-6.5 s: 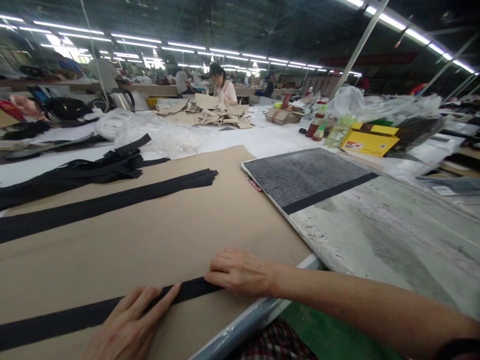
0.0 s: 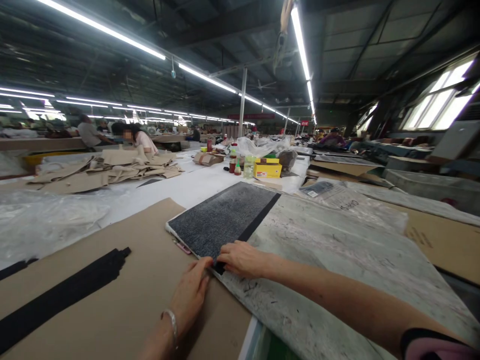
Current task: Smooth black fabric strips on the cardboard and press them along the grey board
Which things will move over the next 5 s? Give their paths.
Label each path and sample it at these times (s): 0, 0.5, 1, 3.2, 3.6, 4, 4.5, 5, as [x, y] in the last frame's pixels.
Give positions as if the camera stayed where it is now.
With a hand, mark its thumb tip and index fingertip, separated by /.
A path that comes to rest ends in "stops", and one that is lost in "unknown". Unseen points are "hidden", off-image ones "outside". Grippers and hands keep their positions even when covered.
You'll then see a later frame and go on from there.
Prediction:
black fabric strip: [257, 220] [256, 221] [286, 197] outside hidden hidden outside outside
left hand: [204, 277]/[213, 262] [207, 277]/[212, 261] [216, 281]/[219, 267] unknown
right hand: [225, 267]/[222, 266] [230, 258]/[228, 258] [353, 172]/[353, 172] outside unknown

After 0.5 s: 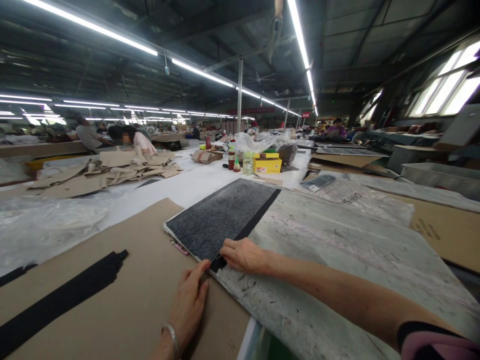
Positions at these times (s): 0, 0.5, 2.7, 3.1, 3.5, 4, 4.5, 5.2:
black fabric strip: [255, 219] [286, 193] outside hidden hidden outside outside outside
left hand: [204, 279]/[209, 262] [213, 282]/[217, 268] unknown
right hand: [227, 258]/[225, 259] [354, 164]/[354, 165] outside unknown

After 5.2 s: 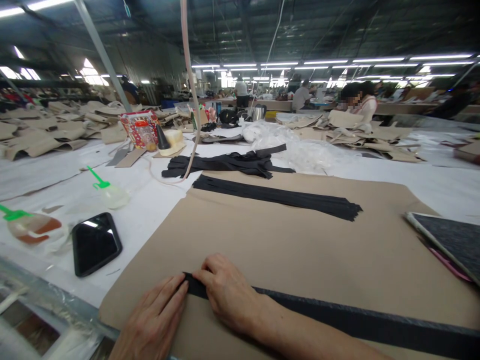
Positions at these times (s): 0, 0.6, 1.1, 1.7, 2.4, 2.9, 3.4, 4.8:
black fabric strip: [315, 313] [309, 311] [315, 309] [331, 308] [331, 308] [340, 311] [313, 312] [346, 333]
left hand: [177, 308]/[190, 285] [174, 305]/[187, 283] [173, 303]/[189, 283] [181, 293]/[201, 275] [177, 294]/[211, 279] [176, 295]/[213, 282] [169, 294]/[205, 282] unknown
right hand: [206, 284]/[194, 282] [205, 286]/[190, 280] [208, 287]/[194, 275] [218, 290]/[219, 290] [239, 300]/[232, 295] [264, 306]/[258, 305] [297, 315]/[291, 318] [389, 348]/[387, 351]

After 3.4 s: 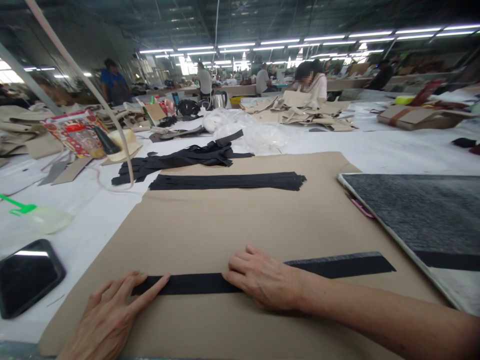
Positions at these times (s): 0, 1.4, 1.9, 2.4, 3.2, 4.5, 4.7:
black fabric strip: [259, 275] [276, 283] [296, 283] [311, 284] [335, 281] [298, 286] [265, 285]
right hand: [240, 282]/[236, 286] [306, 284]/[307, 286] [335, 283]/[335, 287] [352, 285]/[349, 286] [389, 288]/[381, 286] [420, 292]/[384, 269] [384, 299]/[352, 274]

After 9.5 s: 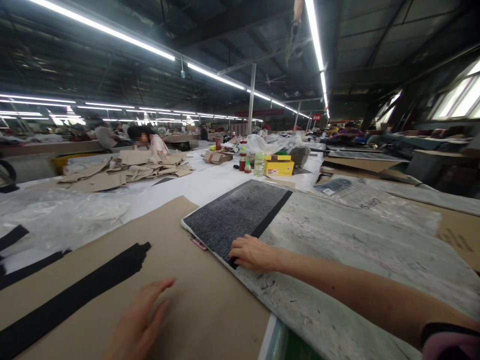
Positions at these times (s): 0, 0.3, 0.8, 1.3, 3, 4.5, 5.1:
black fabric strip: [268, 219] [271, 219] [293, 193] [407, 153] outside hidden hidden
left hand: [169, 300]/[171, 286] [227, 264]/[230, 250] [231, 268]/[238, 260] [235, 269]/[236, 261] unknown
right hand: [236, 264]/[233, 262] [236, 259]/[234, 259] [344, 176]/[341, 179] [479, 81]/outside [175, 321]/[173, 319] unknown

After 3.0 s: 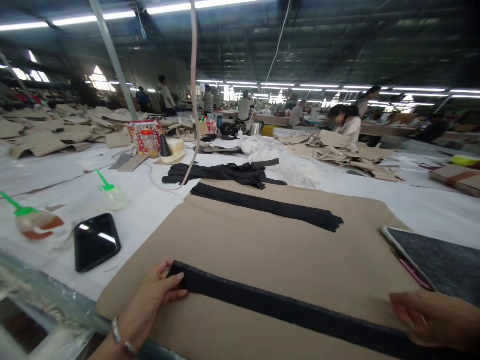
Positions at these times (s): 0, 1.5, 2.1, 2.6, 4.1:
black fabric strip: [289, 309] [279, 296] [274, 293] [266, 289] [305, 298]
left hand: [191, 272]/[183, 268] [172, 291]/[180, 270] [171, 290]/[179, 269] [168, 286]/[177, 269] [166, 281]/[194, 268]
right hand: [391, 311]/[386, 306] [193, 269]/[182, 267] [192, 275]/[182, 270] [192, 277]/[178, 267] [215, 282]/[213, 281]

